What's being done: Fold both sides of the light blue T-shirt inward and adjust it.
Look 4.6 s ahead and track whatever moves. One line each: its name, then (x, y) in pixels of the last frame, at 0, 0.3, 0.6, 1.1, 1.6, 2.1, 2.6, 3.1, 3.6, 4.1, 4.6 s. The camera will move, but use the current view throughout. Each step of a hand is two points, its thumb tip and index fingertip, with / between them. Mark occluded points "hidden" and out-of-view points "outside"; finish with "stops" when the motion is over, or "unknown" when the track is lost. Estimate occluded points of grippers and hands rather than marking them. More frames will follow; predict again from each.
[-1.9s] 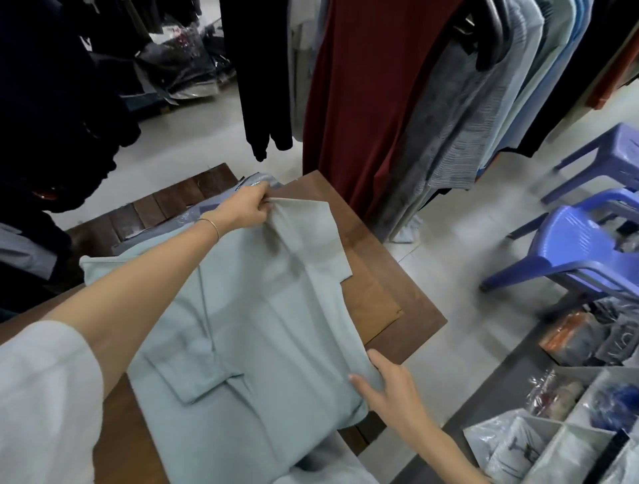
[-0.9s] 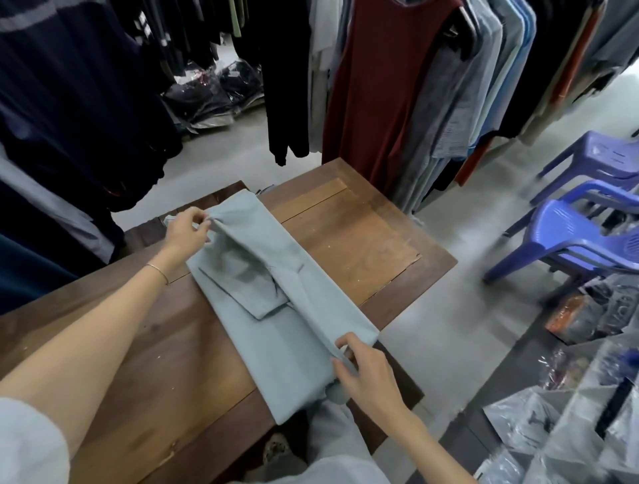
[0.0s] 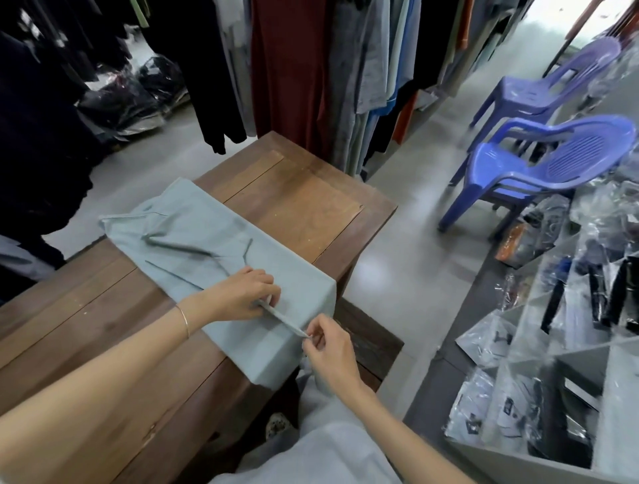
light blue T-shirt: (232, 267) (228, 268) (225, 270) (225, 274) (220, 266) (215, 259) (219, 261) (220, 265) (218, 268) (219, 263) (214, 261)
left hand: (260, 304)/(272, 304) (253, 309)/(267, 311) (266, 311)/(262, 319) (206, 267)/(208, 279) (171, 245)/(170, 252) (150, 237)/(156, 242) (151, 240)/(133, 244) (236, 259)/(209, 267) (207, 290)/(202, 286) (210, 259)/(204, 250) (215, 250)/(184, 234)
right hand: (307, 340)/(309, 339) (294, 359)/(294, 356) (298, 324)/(298, 325) (252, 266)/(252, 270) (207, 245)/(203, 245) (197, 234)/(196, 240) (183, 230)/(177, 235) (169, 250)/(180, 235) (168, 250)/(175, 247) (183, 214)/(178, 212) (170, 216)/(155, 199)

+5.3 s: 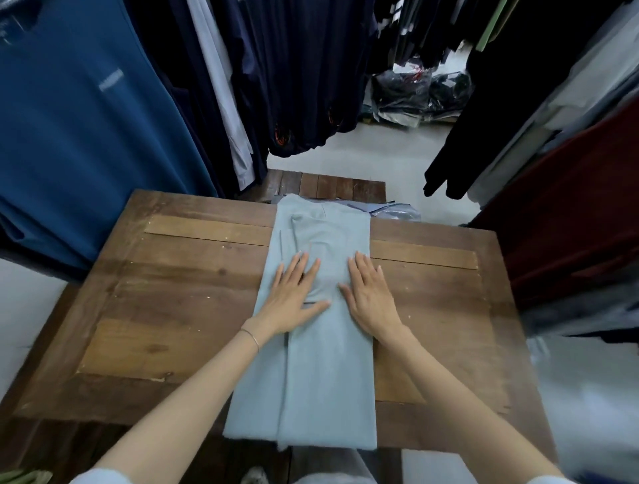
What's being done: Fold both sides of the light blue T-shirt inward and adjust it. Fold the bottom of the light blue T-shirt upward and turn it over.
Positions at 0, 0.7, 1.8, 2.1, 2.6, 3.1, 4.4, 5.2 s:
light blue T-shirt: (316, 314) (306, 338) (300, 365) (300, 366) (299, 363) (299, 346) (300, 355) (302, 352)
left hand: (330, 301)/(318, 257) (290, 431)/(275, 429) (256, 442)/(254, 447) (270, 454)/(257, 451) (257, 448)/(251, 448) (245, 458)/(219, 422) (252, 397)/(256, 375) (236, 390)/(238, 366)
right hand: (342, 280)/(352, 270) (356, 442)/(347, 399) (396, 479)/(387, 471) (355, 464)/(356, 452) (341, 469)/(339, 462) (331, 461)/(335, 447) (345, 411)/(339, 417) (372, 402)/(376, 400)

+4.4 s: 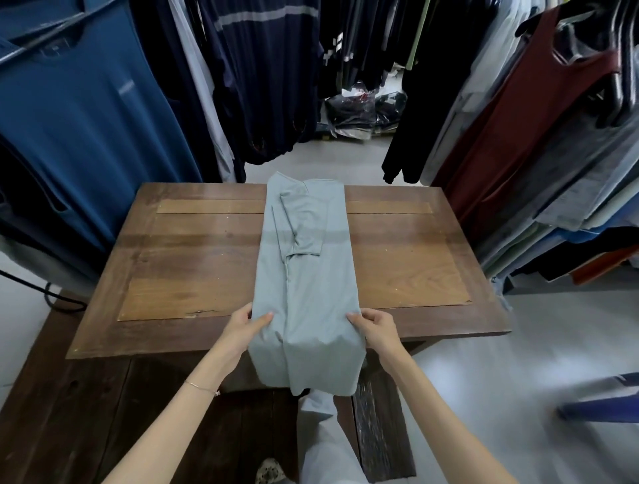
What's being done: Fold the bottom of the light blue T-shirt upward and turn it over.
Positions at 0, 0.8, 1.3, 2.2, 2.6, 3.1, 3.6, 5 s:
left hand: (274, 311)/(273, 300) (259, 311)/(258, 292) (298, 329)/(286, 335) (284, 317)/(274, 316) (290, 285)/(281, 279) (275, 262)/(273, 257) (274, 229)/(273, 231) (244, 373)/(235, 359)
right hand: (348, 312)/(344, 320) (368, 305)/(370, 302) (288, 357)/(295, 359) (276, 367)/(281, 378) (331, 320)/(335, 326) (330, 329)/(340, 333) (331, 329)/(343, 332) (356, 361)/(362, 354)

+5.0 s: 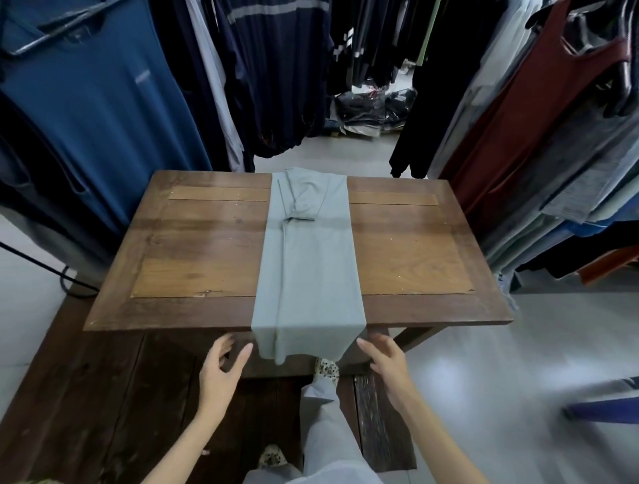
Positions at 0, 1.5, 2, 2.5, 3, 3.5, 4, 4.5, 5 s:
light blue T-shirt: (309, 261) (309, 300) (308, 304) (306, 248) (305, 245) (306, 253) (308, 256) stops
left hand: (249, 351)/(240, 338) (283, 428)/(277, 404) (278, 404)/(286, 387) (248, 273)/(257, 283) (259, 305)/(264, 304) (261, 309)/(262, 306) (263, 322)/(265, 322) (255, 304)/(256, 309) (267, 259)/(255, 245)
right hand: (357, 343)/(364, 337) (336, 412)/(337, 405) (349, 391)/(348, 405) (376, 274)/(366, 287) (355, 302)/(355, 306) (355, 310)/(354, 313) (355, 319)/(354, 324) (361, 316)/(363, 328) (355, 268)/(361, 273)

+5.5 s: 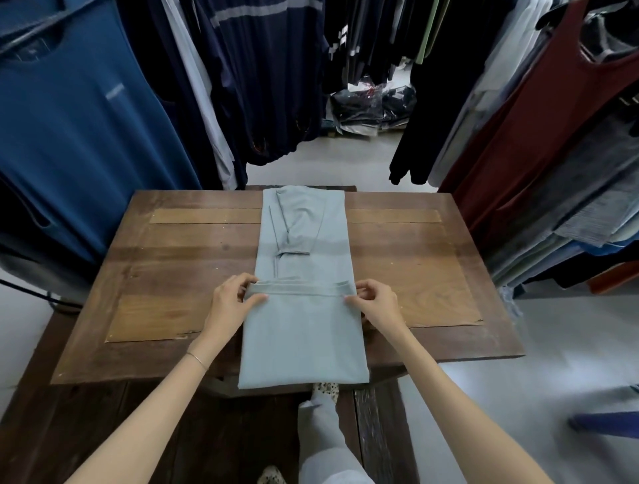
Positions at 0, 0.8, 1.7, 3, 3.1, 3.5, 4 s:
light blue T-shirt: (304, 286) (305, 285) (303, 292) (301, 299) (301, 300) (302, 295) (301, 293)
left hand: (266, 294)/(259, 285) (260, 276)/(250, 279) (245, 341)/(242, 358) (250, 374)/(236, 376) (249, 374)/(233, 377) (289, 412)/(303, 350) (240, 414)/(273, 361)
right hand: (347, 295)/(351, 290) (350, 288)/(349, 290) (351, 351)/(363, 334) (360, 375)/(370, 367) (360, 374)/(370, 367) (327, 418)/(327, 352) (359, 404)/(344, 356)

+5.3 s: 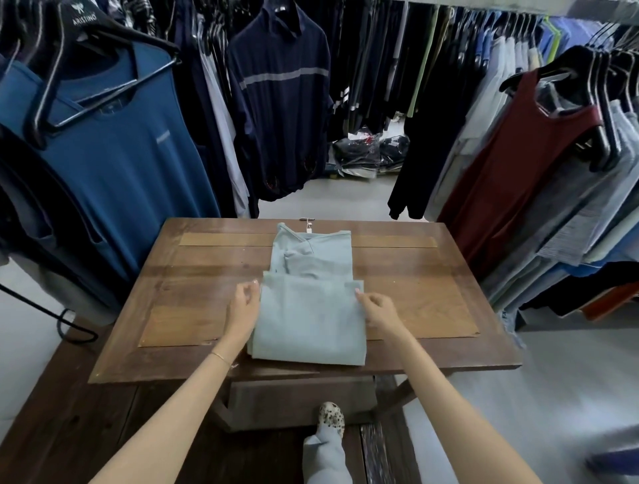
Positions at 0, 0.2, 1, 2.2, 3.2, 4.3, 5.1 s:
light blue T-shirt: (310, 294) (311, 294) (311, 298) (310, 300) (310, 302) (309, 301) (308, 311)
left hand: (256, 282)/(259, 288) (268, 302)/(260, 310) (256, 332)/(260, 351) (275, 335)/(276, 316) (290, 336)/(278, 300) (264, 359)/(283, 339) (260, 317)/(261, 331)
right hand: (355, 291)/(351, 304) (350, 306)/(349, 318) (360, 319)/(358, 338) (349, 316)/(354, 303) (341, 333)/(355, 301) (363, 369)/(350, 351) (365, 319)/(357, 306)

